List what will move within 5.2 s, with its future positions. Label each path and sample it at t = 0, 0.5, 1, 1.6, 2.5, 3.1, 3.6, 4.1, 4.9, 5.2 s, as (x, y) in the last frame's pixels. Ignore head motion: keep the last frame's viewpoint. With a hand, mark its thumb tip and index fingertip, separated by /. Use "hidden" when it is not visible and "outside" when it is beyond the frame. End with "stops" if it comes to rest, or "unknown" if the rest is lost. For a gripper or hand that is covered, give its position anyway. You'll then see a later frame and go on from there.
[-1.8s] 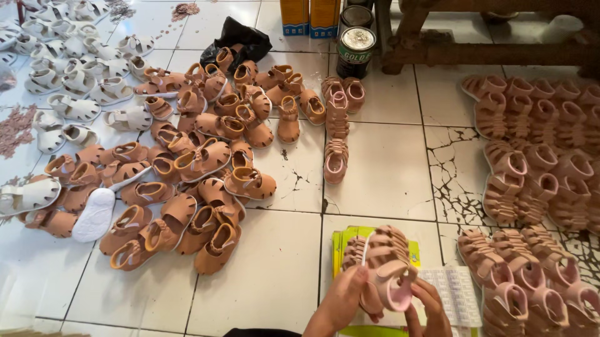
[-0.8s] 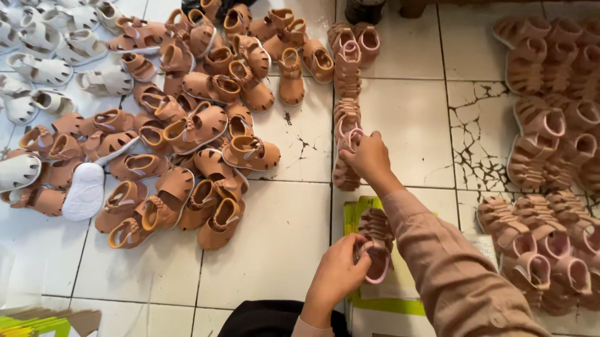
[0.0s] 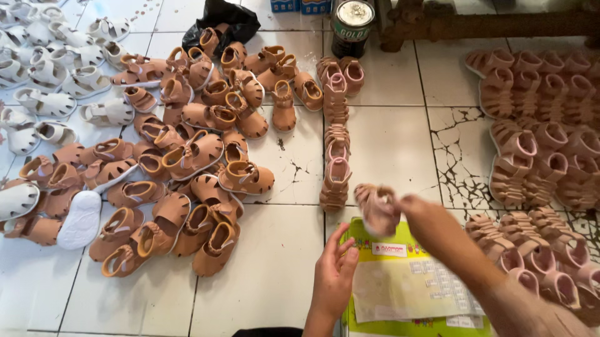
pink strappy toddler sandal: (378, 208) (361, 144) (365, 152) stops
pink strappy toddler sandal: (512, 139) (512, 139) (512, 139) (529, 131) (399, 299) (408, 289) (401, 297) (415, 309) (442, 327) (442, 328)
pink strappy toddler sandal: (508, 180) (508, 180) (539, 164) (554, 168) outside outside stops
sheet of small white stickers: (412, 288) (412, 288) (412, 288) (412, 288) (412, 288) (412, 288) (428, 296) (428, 302) (431, 313) (431, 313)
left hand: (353, 249)/(346, 226) (348, 228)/(346, 216) (367, 229)/(367, 219) (385, 230)/(386, 223) outside outside outside outside outside outside
right hand: (411, 218)/(390, 207) (362, 157)/(367, 147) (513, 166)/(531, 142) (551, 164)/(575, 143) outside outside outside outside outside outside

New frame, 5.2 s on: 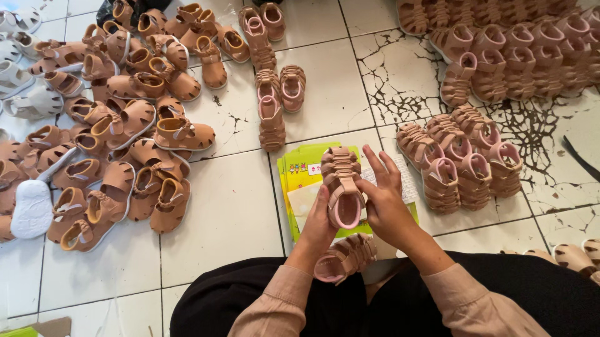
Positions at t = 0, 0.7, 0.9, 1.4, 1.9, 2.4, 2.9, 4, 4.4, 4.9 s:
pink strappy toddler sandal: (342, 187) (341, 187) (341, 187) (331, 187) (322, 176) (293, 100) (289, 96) (297, 122) stops
pink strappy toddler sandal: (345, 258) (345, 258) (345, 258) (345, 258) (345, 258) hidden hidden (348, 256) (313, 194) (310, 181)
left hand: (321, 185)/(343, 176) (319, 185)/(344, 176) (318, 186)/(342, 174) (309, 185)/(341, 185) (286, 166)/(323, 173) (254, 131)/(272, 131) (258, 132)/(272, 132) (344, 270)/(339, 247) (287, 198)/(317, 183) (288, 189)/(305, 167)
right hand: (371, 200)/(353, 185) (369, 199)/(351, 185) (368, 198)/(349, 183) (362, 204)/(336, 189) (334, 182)/(327, 169) (278, 77)/(282, 73) (271, 86)/(278, 70) (389, 207)/(393, 197) (368, 203)/(371, 187) (393, 189)/(388, 177)

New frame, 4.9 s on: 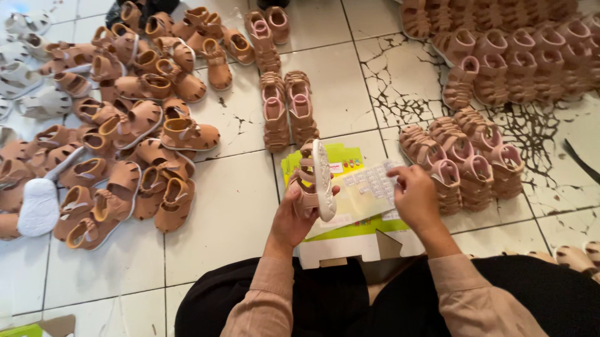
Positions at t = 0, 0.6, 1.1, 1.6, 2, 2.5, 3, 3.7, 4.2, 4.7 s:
pink strappy toddler sandal: (314, 180) (303, 181) (308, 182) (311, 181) (311, 181) (312, 181) (312, 181) (313, 181) (323, 183) (338, 180)
left hand: (295, 185)/(311, 166) (292, 188)/(286, 176) (298, 188)/(291, 175) (302, 188)/(294, 173) (302, 186)/(295, 171) (304, 186)/(296, 171) (304, 186)/(297, 171) (307, 186)/(298, 171) (316, 190)/(305, 172) (348, 215)/(324, 170)
right hand: (393, 187)/(389, 176) (378, 203)/(382, 195) (375, 205)/(381, 199) (377, 204)/(384, 198) (376, 204)/(382, 198) (377, 204)/(382, 197) (377, 203)/(381, 186) (377, 201)/(382, 196) (377, 202)/(381, 193) (382, 190)/(378, 175)

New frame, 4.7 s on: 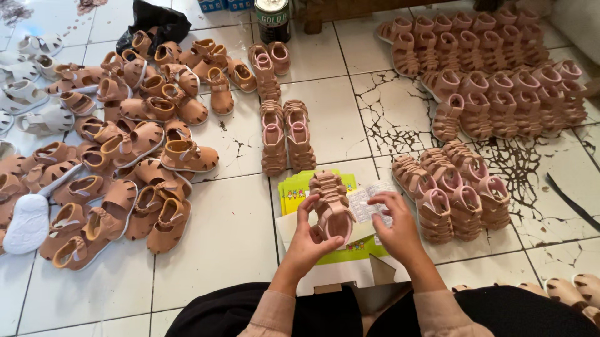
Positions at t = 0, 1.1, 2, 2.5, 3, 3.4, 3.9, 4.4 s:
pink strappy toddler sandal: (332, 206) (340, 214) (335, 211) (333, 207) (344, 145) (363, 148) (513, 160) (497, 164)
left hand: (341, 241)/(318, 196) (350, 245)/(330, 200) (343, 240)/(322, 197) (339, 233)/(314, 193) (256, 167)/(251, 157) (260, 164)/(260, 156) (317, 178)/(319, 175) (320, 179)/(322, 173)
right hand: (374, 217)/(370, 202) (359, 227)/(349, 210) (366, 227)/(343, 211) (349, 221)/(343, 196) (350, 126)/(330, 131) (368, 118)/(361, 123) (518, 146)/(536, 127) (506, 124)/(521, 102)

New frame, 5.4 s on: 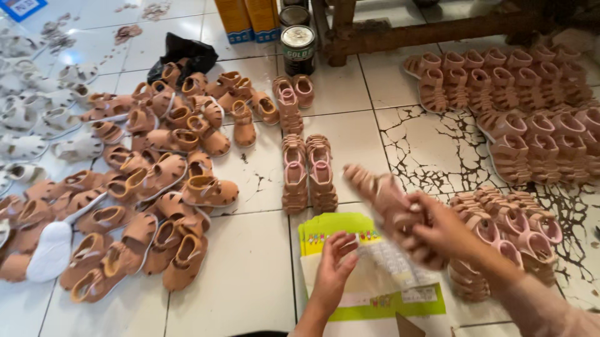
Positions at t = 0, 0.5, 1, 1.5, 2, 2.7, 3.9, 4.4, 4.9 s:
pink strappy toddler sandal: (378, 194) (314, 246) (328, 259) (325, 256) (331, 264) (334, 269) (348, 283) (338, 283) (346, 263)
pink strappy toddler sandal: (419, 241) outside outside stops
left hand: (353, 258)/(345, 236) (329, 314)/(292, 279) (345, 325)/(313, 302) (307, 295)/(319, 277) (313, 299)/(332, 276) (317, 299)/(342, 283) (332, 302)/(350, 278) (323, 300)/(351, 297) (346, 297)/(338, 265)
right hand: (412, 228)/(405, 213) outside outside/(407, 330) (387, 304)/(386, 290) (385, 303)/(385, 293) (384, 306)/(389, 297) (386, 330)/(367, 313) (376, 327)/(347, 312) (375, 303)/(382, 278)

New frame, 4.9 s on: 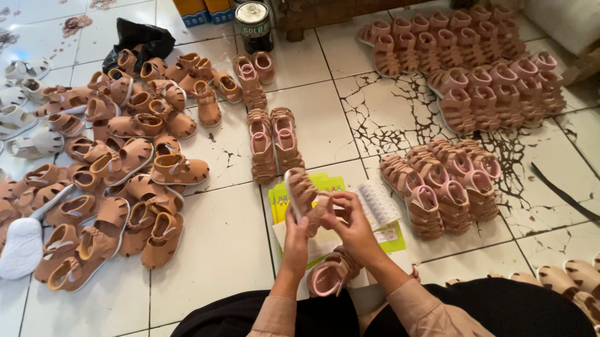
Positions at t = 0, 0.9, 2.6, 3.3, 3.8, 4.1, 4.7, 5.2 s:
pink strappy toddler sandal: (307, 198) (329, 186) (287, 83) (272, 76) (274, 83) stops
pink strappy toddler sandal: (334, 272) (334, 272) hidden hidden hidden hidden (298, 226) (279, 219)
right hand: (327, 216)/(334, 198) (351, 191)/(337, 191) (258, 57)/(261, 53) (247, 56)/(246, 49) (313, 220)/(304, 212) (329, 267)/(311, 251) (339, 269)/(343, 226) (365, 212)/(360, 205)

